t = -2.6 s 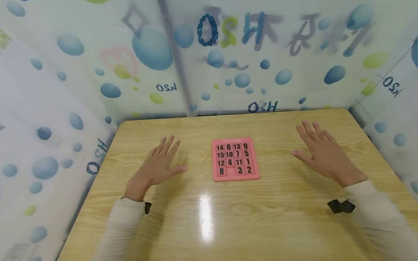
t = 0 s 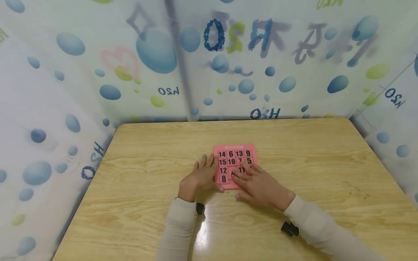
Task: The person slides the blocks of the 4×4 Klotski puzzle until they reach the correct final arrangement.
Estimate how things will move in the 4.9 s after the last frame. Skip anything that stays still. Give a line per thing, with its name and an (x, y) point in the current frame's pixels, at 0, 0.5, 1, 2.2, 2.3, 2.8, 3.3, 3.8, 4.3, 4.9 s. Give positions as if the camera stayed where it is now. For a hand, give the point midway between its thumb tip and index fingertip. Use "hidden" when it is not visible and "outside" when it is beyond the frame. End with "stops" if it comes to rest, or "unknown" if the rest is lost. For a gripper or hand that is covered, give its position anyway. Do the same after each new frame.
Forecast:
pink number 10 tile: (231, 162) (231, 162) (231, 162) (232, 165) (231, 166) (232, 168) stops
right hand: (230, 186) (231, 189) (230, 175) (228, 175) (228, 176) (228, 180) (228, 181) (227, 163) stops

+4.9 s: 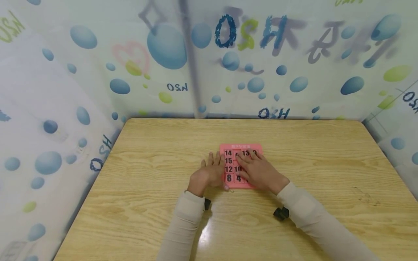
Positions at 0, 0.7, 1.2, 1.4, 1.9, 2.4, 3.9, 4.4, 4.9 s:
pink number 13 tile: (246, 153) (246, 153) (246, 153) (246, 153) (246, 153) (245, 153) (237, 153) stops
right hand: (233, 165) (234, 169) (237, 165) (240, 161) (240, 163) (237, 162) (229, 163) (244, 154) (248, 158)

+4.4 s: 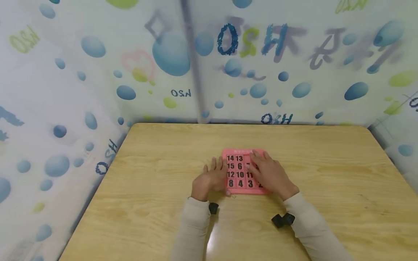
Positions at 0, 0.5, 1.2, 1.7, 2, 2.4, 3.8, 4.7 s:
pink number 9 tile: (257, 158) (257, 158) (252, 158) (251, 158) hidden hidden (248, 158) (248, 158)

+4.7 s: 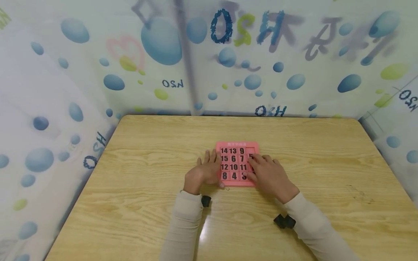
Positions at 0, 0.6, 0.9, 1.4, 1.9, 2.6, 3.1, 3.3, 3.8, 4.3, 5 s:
right hand: (244, 166) (243, 161) (242, 161) (244, 171) (244, 178) (244, 175) (243, 171) (243, 171) (243, 168) (245, 175) (247, 186)

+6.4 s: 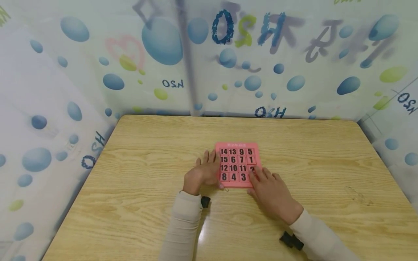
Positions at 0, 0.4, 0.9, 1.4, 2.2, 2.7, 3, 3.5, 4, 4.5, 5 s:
pink number 4 tile: (234, 177) (234, 177) (234, 177) (234, 177) (234, 177) (234, 177) (234, 177) (234, 177) (236, 176) (241, 177) (244, 177)
pink number 3 tile: (244, 177) (244, 177) (244, 177) (244, 177) (251, 176) stops
right hand: (245, 182) (244, 180) (242, 182) (237, 189) (244, 189) (248, 188) (245, 185) (231, 188) (231, 190) (236, 191) (235, 189)

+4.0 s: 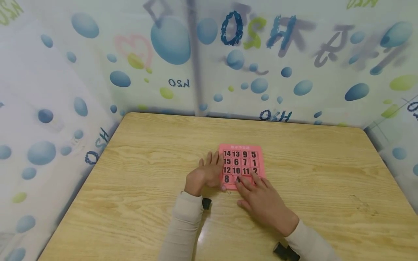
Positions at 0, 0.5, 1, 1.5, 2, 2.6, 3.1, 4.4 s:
pink number 4 tile: (238, 179) (244, 180) (247, 180) (246, 179) (246, 179) (246, 179) (246, 179) hidden
right hand: (233, 192) (238, 193) (237, 192) (228, 195) (226, 195) (228, 194) (231, 194) (226, 180)

